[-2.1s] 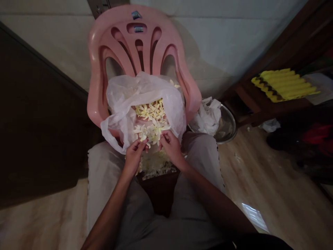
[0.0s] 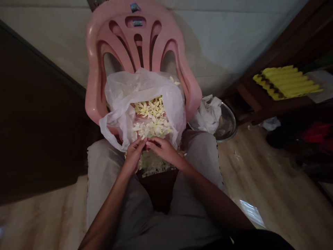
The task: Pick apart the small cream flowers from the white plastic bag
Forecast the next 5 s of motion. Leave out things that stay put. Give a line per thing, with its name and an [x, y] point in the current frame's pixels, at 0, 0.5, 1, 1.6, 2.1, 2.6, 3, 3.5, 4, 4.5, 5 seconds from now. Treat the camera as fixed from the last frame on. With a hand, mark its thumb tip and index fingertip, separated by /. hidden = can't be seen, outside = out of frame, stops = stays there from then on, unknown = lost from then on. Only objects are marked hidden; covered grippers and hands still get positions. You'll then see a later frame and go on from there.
right hand: [149, 142]/[148, 147] [149, 141]/[148, 148] [151, 144]/[151, 147] [155, 137]/[157, 145] [149, 141]/[149, 149] [149, 142]/[148, 149] [150, 146]/[149, 146] [153, 140]/[154, 143] [161, 132]/[164, 134] [145, 143]/[146, 147] [145, 142]/[147, 148]

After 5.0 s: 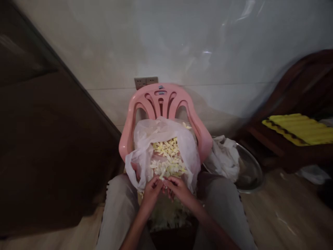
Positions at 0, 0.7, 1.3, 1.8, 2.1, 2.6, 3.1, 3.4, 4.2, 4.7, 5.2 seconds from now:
small cream flower cluster: [162, 179] [166, 179] [169, 178] [170, 179] [171, 186] [164, 179] [165, 180] [165, 183] [164, 181] [165, 179] [169, 180]
left hand: [167, 179]/[166, 185] [167, 179]/[164, 186] [169, 180]/[168, 185] [171, 181]/[170, 187] [172, 183]/[172, 189] [167, 177]/[165, 186] [167, 178]/[165, 186] [167, 178]/[164, 186] [167, 178]/[164, 186] [166, 181]/[164, 187] [168, 181]/[167, 185]
right hand: [166, 181]/[166, 188] [168, 184]/[165, 186] [168, 183]/[170, 187] [171, 176]/[172, 179] [189, 167]/[188, 172] [166, 183]/[165, 189] [167, 182]/[166, 188] [166, 182]/[166, 188] [166, 182]/[166, 187] [166, 185]/[169, 188] [169, 186]/[169, 187]

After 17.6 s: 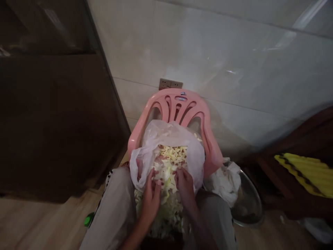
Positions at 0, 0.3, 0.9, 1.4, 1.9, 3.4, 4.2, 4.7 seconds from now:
cream and yellow-green flower sprig: hidden [169, 190] [172, 190] [169, 194] [168, 198] [166, 193] [166, 195] [163, 193]
left hand: [158, 180]/[154, 169] [170, 194]/[172, 182] [175, 193]/[173, 203] [170, 196]/[170, 201] [167, 197]/[170, 196] [169, 190]/[167, 196] [168, 191]/[167, 192] [164, 186]/[164, 187]
right hand: [177, 169]/[175, 175] [175, 187]/[174, 198] [180, 191]/[175, 184] [176, 196]/[175, 208] [175, 190]/[174, 207] [169, 194]/[164, 199] [166, 195]/[164, 202] [164, 198]/[167, 208]

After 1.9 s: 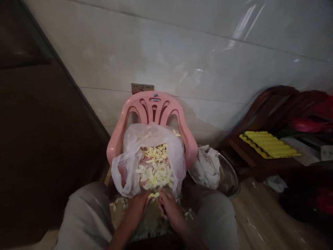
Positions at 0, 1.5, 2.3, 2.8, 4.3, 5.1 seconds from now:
left hand: [152, 196]/[156, 195] [152, 189]/[153, 196] [153, 190]/[154, 191] [149, 186]/[150, 188] [155, 193]/[156, 191] [155, 193]/[153, 197]
right hand: [159, 187]/[161, 203] [153, 193]/[150, 199] [152, 194]/[152, 202] [150, 198]/[155, 207] [153, 198]/[150, 203] [152, 200]/[149, 204]

